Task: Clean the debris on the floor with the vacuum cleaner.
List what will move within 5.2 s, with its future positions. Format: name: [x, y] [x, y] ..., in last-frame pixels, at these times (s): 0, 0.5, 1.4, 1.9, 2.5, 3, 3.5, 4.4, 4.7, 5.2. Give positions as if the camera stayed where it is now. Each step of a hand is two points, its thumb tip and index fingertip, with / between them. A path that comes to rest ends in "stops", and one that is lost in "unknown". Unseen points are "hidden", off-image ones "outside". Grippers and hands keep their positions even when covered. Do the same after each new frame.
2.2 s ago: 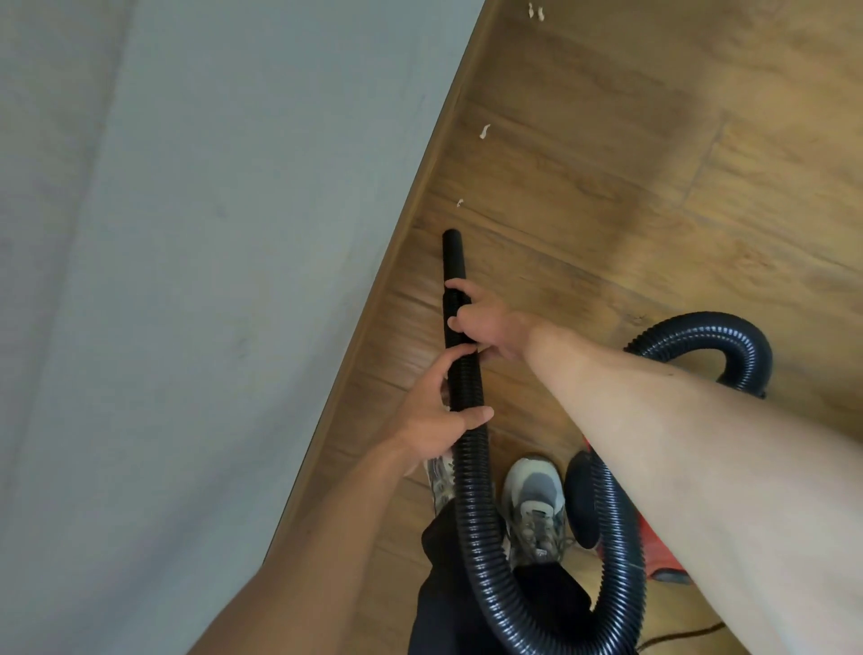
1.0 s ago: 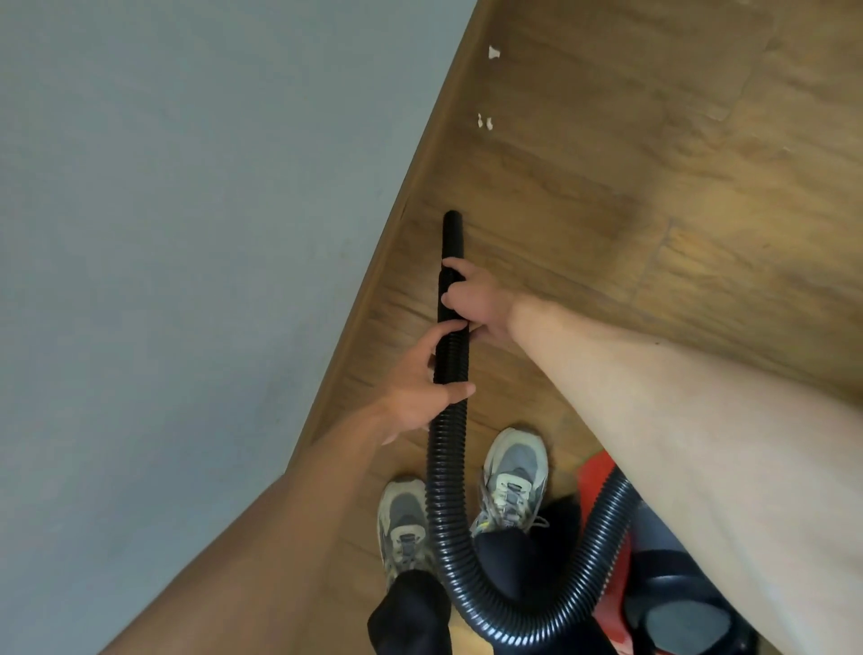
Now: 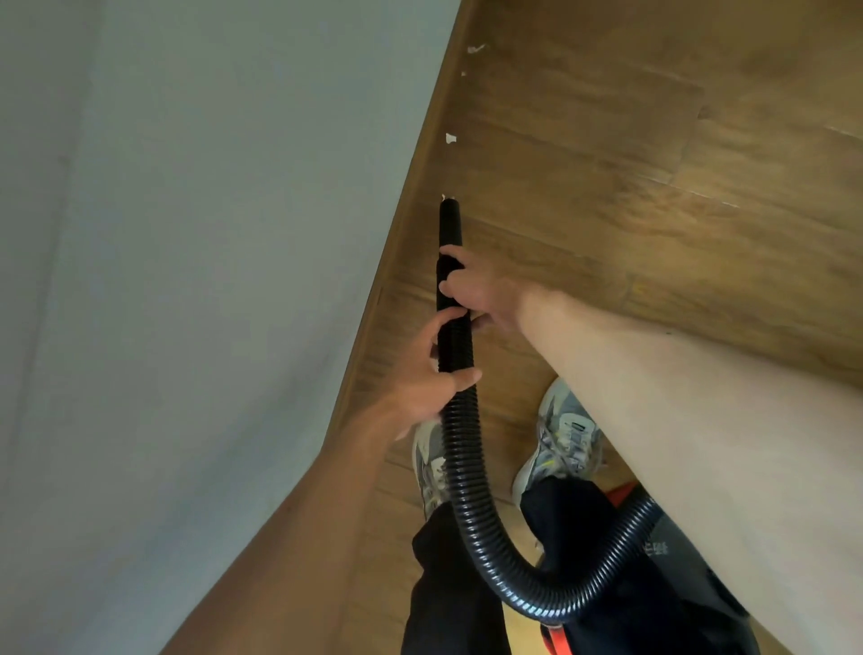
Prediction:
black vacuum hose with nozzle: [456, 348] [467, 334] [491, 247] [501, 211] [502, 228] [511, 198] [559, 120] [589, 58] [594, 50] [601, 31]
red and black vacuum cleaner body: [674, 587] [681, 540] [686, 475] [686, 475] [686, 475] [686, 475] hidden hidden hidden hidden
left hand: [481, 372]/[468, 308] [494, 353]/[480, 297] [525, 258]/[501, 204] [533, 217]/[510, 165] [536, 234]/[515, 177] [543, 202]/[518, 148] [605, 113]/[565, 74] [632, 41]/[588, 5] [638, 33]/[593, 2] [643, 13]/outside
right hand: [449, 287]/[441, 250] [460, 281]/[447, 244] [477, 194]/[460, 164] [486, 157]/[468, 127] [484, 175]/[464, 150] [492, 140]/[472, 116] [521, 71]/[496, 61] [551, 12]/outside [559, 5]/outside outside

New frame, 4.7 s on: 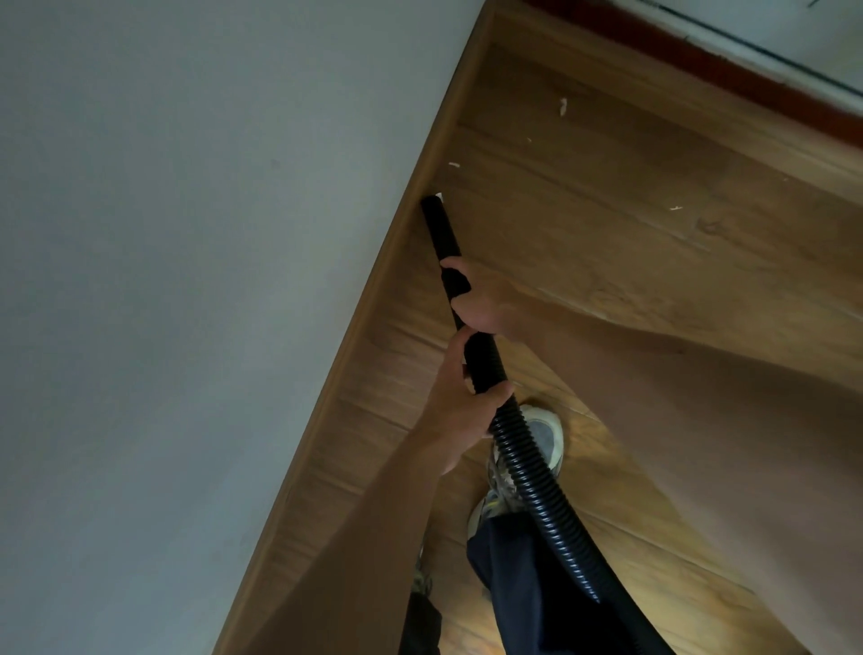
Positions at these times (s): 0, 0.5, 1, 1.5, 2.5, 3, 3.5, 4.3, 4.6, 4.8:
black vacuum hose with nozzle: [484, 362] [495, 341] [530, 312] [582, 287] [590, 275] [641, 337] [655, 366] hidden hidden hidden
left hand: [515, 382]/[484, 323] [524, 359]/[500, 298] [563, 332]/[550, 256] [619, 312]/[610, 237] [620, 296]/[621, 232] [676, 367]/[680, 303] [689, 403]/[706, 333] unknown
right hand: [462, 298]/[443, 257] [475, 270]/[460, 230] [515, 244]/[505, 201] [573, 216]/[559, 176] [599, 210]/[598, 166] [656, 270]/[659, 232] [679, 299]/[685, 261] unknown

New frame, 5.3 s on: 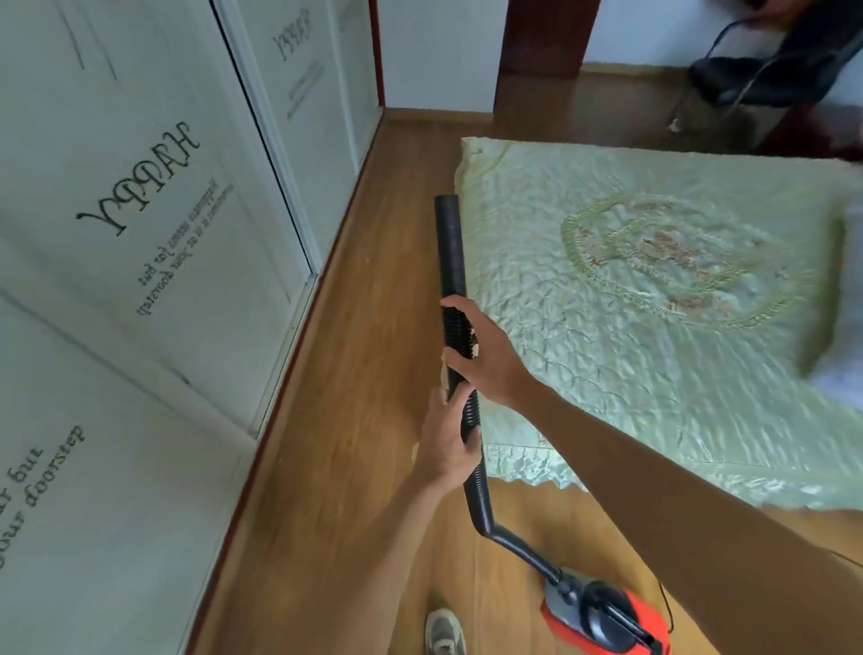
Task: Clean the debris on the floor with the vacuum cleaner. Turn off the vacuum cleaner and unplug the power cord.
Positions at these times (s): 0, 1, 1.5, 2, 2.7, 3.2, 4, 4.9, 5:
black vacuum hose with nozzle: [462, 398] [772, 600] outside outside outside outside outside outside outside
left hand: [475, 430]/[484, 378] [704, 607]/[777, 625] outside outside outside outside outside outside outside
right hand: [451, 351]/[441, 306] [826, 590]/outside outside outside outside outside outside/[658, 654] outside outside

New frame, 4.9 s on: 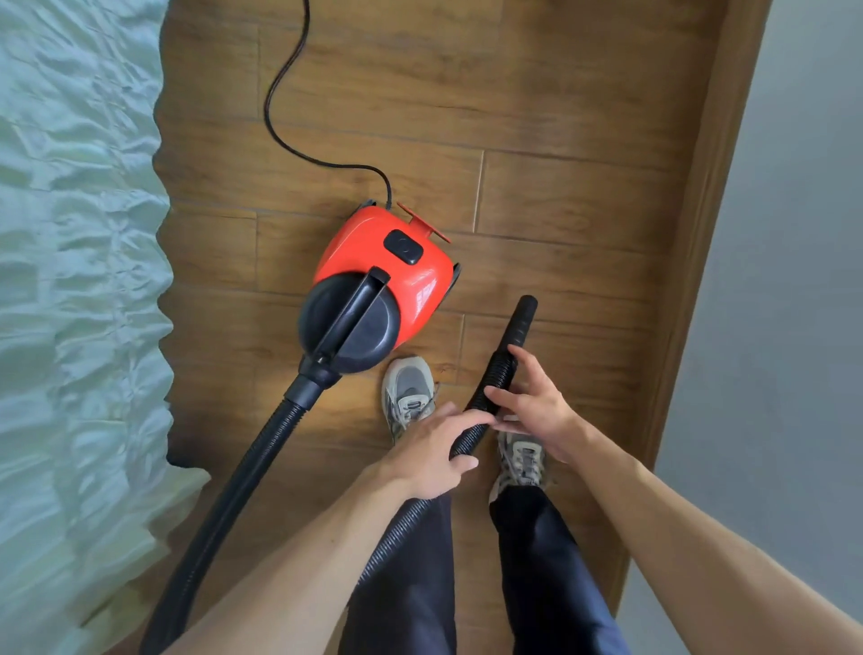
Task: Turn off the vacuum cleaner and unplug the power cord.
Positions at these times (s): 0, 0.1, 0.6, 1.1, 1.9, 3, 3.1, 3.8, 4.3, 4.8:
black vacuum hose with nozzle: [480, 409] [484, 416] [486, 464] [475, 451] [509, 459] hidden hidden hidden hidden hidden
left hand: [476, 456]/[496, 414] [479, 464]/[498, 423] [476, 513]/[506, 465] [474, 495]/[480, 449] [469, 457]/[439, 390] unknown
right hand: [487, 394]/[504, 349] [489, 405]/[504, 356] [496, 449]/[506, 403] [477, 447]/[489, 397] [504, 426]/[518, 380] unknown

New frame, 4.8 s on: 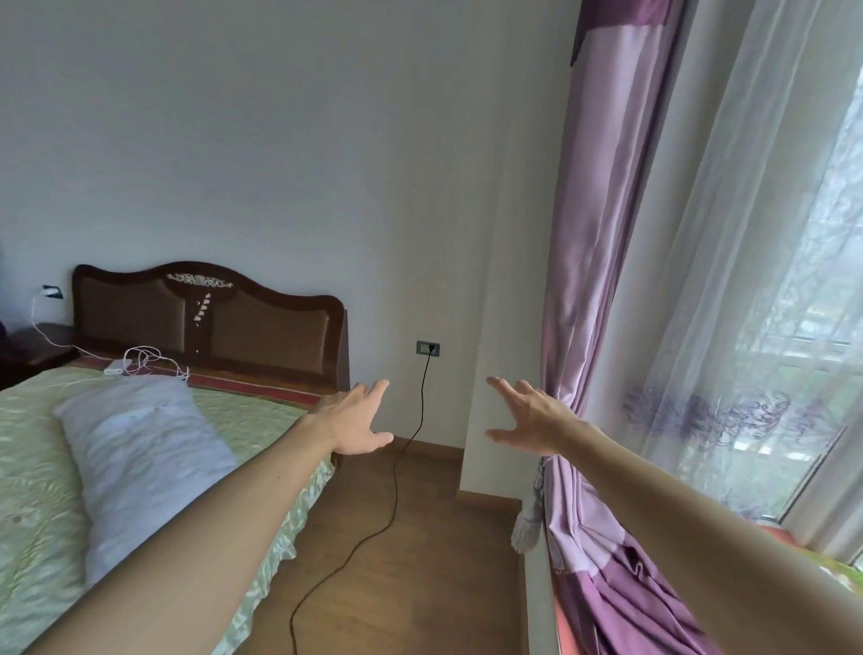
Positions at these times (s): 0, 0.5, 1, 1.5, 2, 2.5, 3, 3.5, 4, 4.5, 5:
left hand: [394, 432]/[388, 375] [385, 335]/[385, 302] [395, 315]/[395, 288] [408, 310]/[408, 291] [402, 306]/[400, 291] [399, 326]/[399, 316] [415, 366]/[414, 360] [426, 384]/[427, 381] [426, 384]/[427, 383] [429, 377]/[430, 378] [425, 375]/[425, 373]
right hand: [483, 429]/[487, 370] [458, 341]/[462, 306] [447, 313]/[451, 288] [447, 311]/[449, 294] [439, 309]/[443, 297] [432, 318]/[438, 309] [432, 343]/[440, 341] [427, 349]/[433, 349] stops

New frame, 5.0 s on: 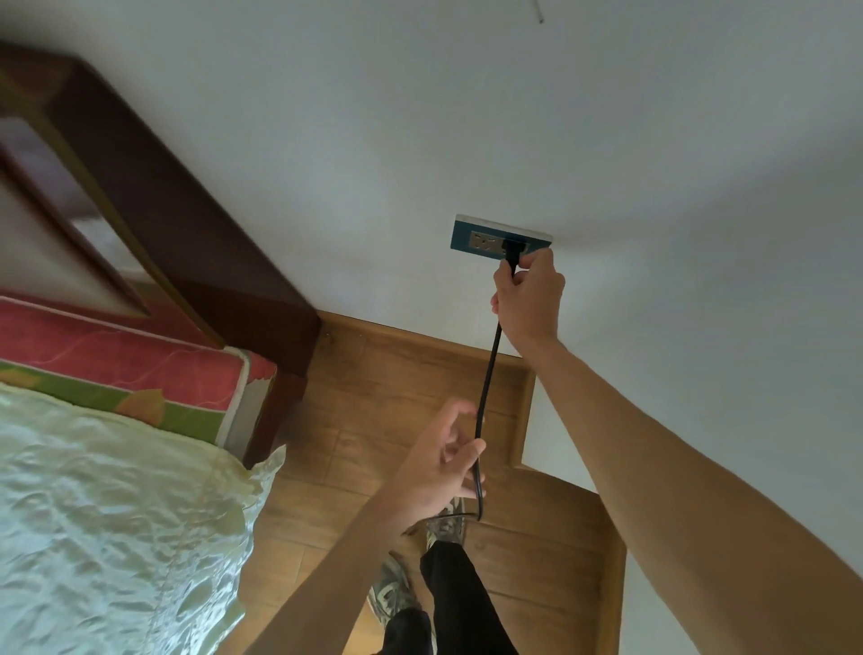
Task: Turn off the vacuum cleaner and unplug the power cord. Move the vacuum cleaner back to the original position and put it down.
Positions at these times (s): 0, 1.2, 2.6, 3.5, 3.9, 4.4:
black power cord with plug: [514, 250] [461, 346] hidden hidden hidden hidden
left hand: [483, 444]/[482, 417] [433, 546]/[433, 514] outside unknown
right hand: [506, 262]/[516, 263] [458, 351]/[465, 357] unknown

